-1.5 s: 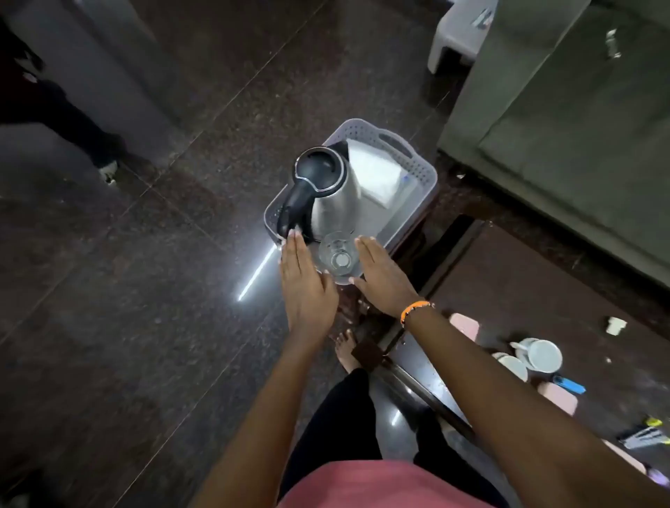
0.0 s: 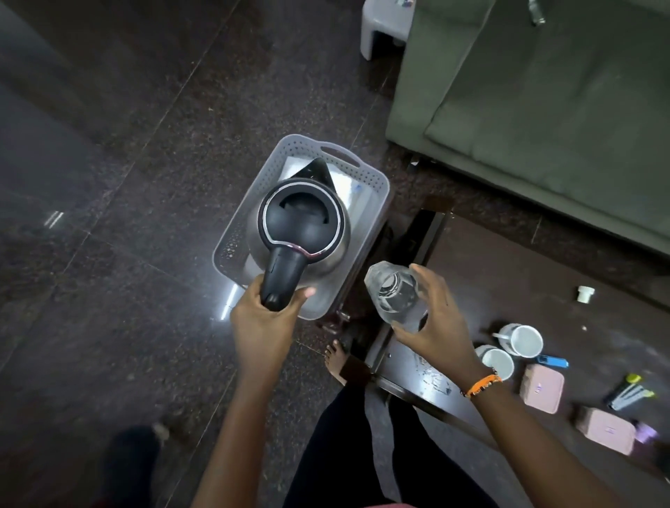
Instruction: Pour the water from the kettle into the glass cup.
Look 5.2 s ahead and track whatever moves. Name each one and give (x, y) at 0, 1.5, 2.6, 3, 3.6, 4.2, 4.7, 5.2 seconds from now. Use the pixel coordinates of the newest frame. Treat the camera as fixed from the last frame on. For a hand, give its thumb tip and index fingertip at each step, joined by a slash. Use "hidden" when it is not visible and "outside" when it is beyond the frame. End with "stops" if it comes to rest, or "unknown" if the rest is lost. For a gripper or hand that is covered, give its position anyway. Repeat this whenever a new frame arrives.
steel electric kettle: (299, 228) (487, 325) (507, 325) (511, 331) (507, 333) (508, 336) (505, 337) (501, 338)
clear drinking glass: (396, 293) (491, 301) stops
left hand: (312, 288)/(292, 283) (495, 349)/(462, 348) (514, 342)/(481, 343) stops
right hand: (391, 324)/(409, 266) (492, 328)/(504, 284) (497, 326)/(503, 288) stops

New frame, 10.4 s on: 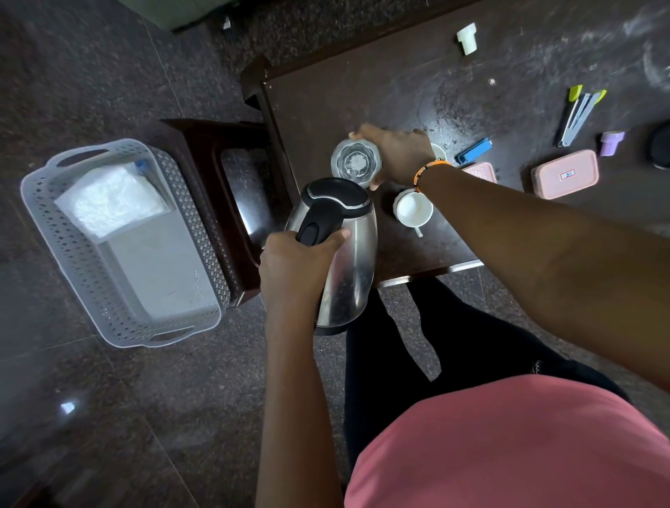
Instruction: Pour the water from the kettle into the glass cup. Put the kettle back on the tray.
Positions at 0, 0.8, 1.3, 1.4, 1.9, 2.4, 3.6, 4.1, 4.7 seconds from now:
steel electric kettle: (332, 249) (329, 248) (328, 246) (329, 245) (331, 248) (334, 246) (172, 297) (109, 275) (114, 281)
left hand: (349, 226)/(317, 258) (346, 221)/(315, 249) (347, 216)/(319, 242) (347, 216)/(319, 242) (349, 221)/(320, 245) (352, 221)/(320, 248) (155, 431)/(135, 437) (83, 364)/(85, 370) (57, 374)/(43, 372)
right hand: (370, 192)/(358, 139) (371, 191)/(358, 137) (370, 191)/(358, 138) (370, 191)/(358, 138) (370, 192)/(358, 137) (372, 191)/(360, 139) (251, 266)/(232, 245) (193, 259)/(210, 248) (201, 262)/(207, 250)

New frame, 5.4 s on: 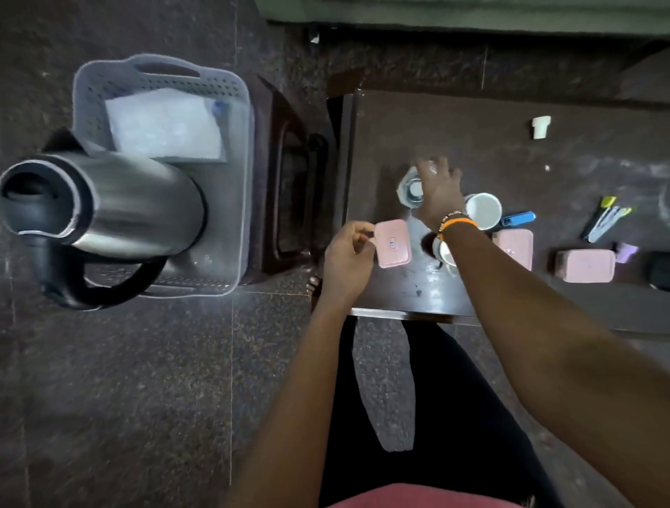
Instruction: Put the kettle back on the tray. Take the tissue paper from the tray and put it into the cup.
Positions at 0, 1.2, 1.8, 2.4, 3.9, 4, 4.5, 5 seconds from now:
clear drinking glass: (418, 185) (578, 183) (588, 185) stops
blue-edged zip bag of tissues: (167, 126) (167, 126) (167, 126) (167, 126) (492, 239) (500, 242) (513, 256) (535, 233)
left hand: (369, 242)/(373, 229) (549, 196)/(565, 190) (356, 216)/(360, 202) (206, 233)/(209, 224) (497, 278)/(519, 258) (510, 276)/(517, 254) (450, 230)/(452, 231) (524, 254)/(531, 252)
right hand: (420, 209)/(415, 163) (566, 207)/(589, 159) (397, 214)/(383, 195) (223, 192)/(221, 186) (533, 234)/(530, 234) (545, 231)/(552, 243) (587, 230)/(608, 238) outside

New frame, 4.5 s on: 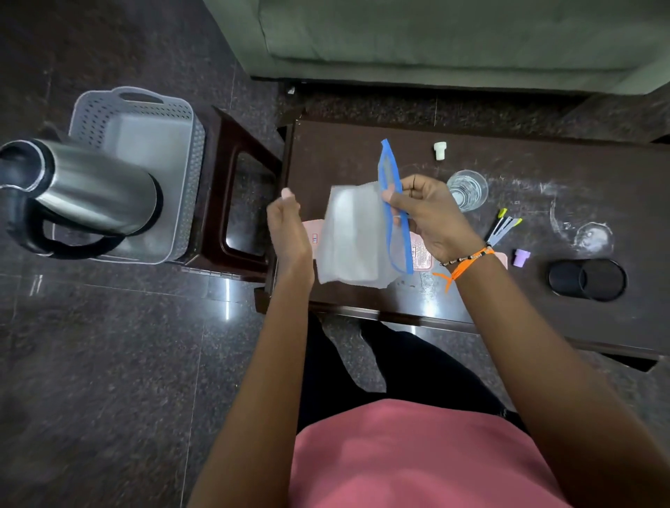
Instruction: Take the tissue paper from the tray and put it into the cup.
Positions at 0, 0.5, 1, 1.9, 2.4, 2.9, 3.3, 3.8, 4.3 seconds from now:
blue-edged zip bag of tissues: (364, 228) (387, 214) (401, 207) (387, 217) (380, 240) (413, 250) (411, 235) (439, 252) (518, 261)
white tissue paper: hidden hidden hidden (400, 221) (423, 243) (425, 248) (417, 254) (481, 244) (615, 285)
left hand: (288, 193)/(299, 199) (347, 215)/(350, 212) (381, 216)/(385, 211) (348, 224)/(380, 213) (381, 185)/(393, 212) (396, 205)/(402, 232) (417, 233)/(413, 236) (446, 228)/(449, 229) (481, 251)/(504, 242)
right hand: (382, 194)/(389, 196) (454, 198)/(443, 174) (388, 218)/(383, 225) (403, 222)/(401, 201) (412, 227)/(418, 213) (465, 198)/(431, 227) (466, 202)/(415, 229) (501, 247)/(530, 234) (643, 304)/(639, 288)

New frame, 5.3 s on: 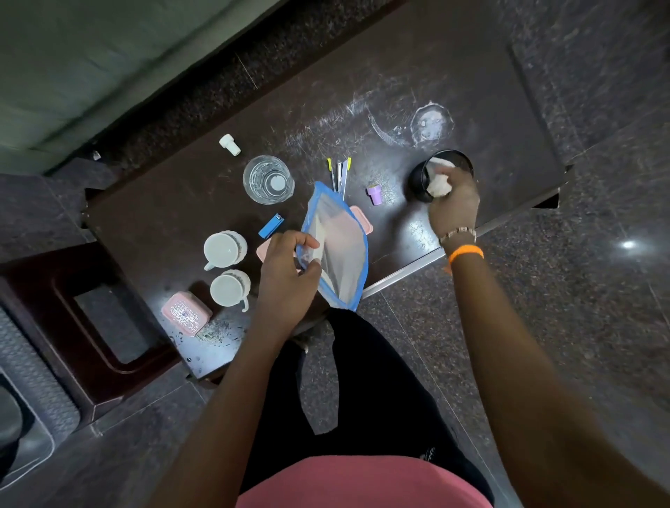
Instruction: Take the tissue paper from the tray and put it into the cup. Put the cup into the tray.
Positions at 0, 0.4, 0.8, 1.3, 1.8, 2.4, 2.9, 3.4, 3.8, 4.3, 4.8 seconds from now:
blue-edged zip bag of tissues: (335, 248) (329, 230) (331, 285) (334, 304) (364, 282) (356, 264) stops
white tissue paper: (440, 179) (444, 178) (444, 178) (444, 178) (444, 178) (444, 178) (434, 158) (304, 143) (308, 152) stops
black mesh cup: (435, 175) (435, 175) (435, 175) (435, 175) (435, 175) (435, 175) (428, 161) (308, 146) (309, 153) stops
left hand: (316, 261)/(320, 246) (308, 249)/(302, 229) (288, 272)/(285, 254) (300, 311)/(294, 299) (317, 284)/(315, 282) (362, 256)/(367, 257) (361, 231)/(369, 231) (297, 237)/(309, 231) (279, 228)/(268, 211) (272, 240)/(274, 226) (235, 307)/(244, 309)
right hand: (447, 194)/(442, 169) (341, 267)/(344, 268) (363, 278)/(370, 256) (365, 285)/(370, 279) (408, 266)/(388, 258) (440, 212)/(441, 211) (444, 186)/(440, 178) (324, 150)/(324, 159) (325, 162)/(326, 170) (331, 175)/(331, 179) (240, 260)/(232, 272)

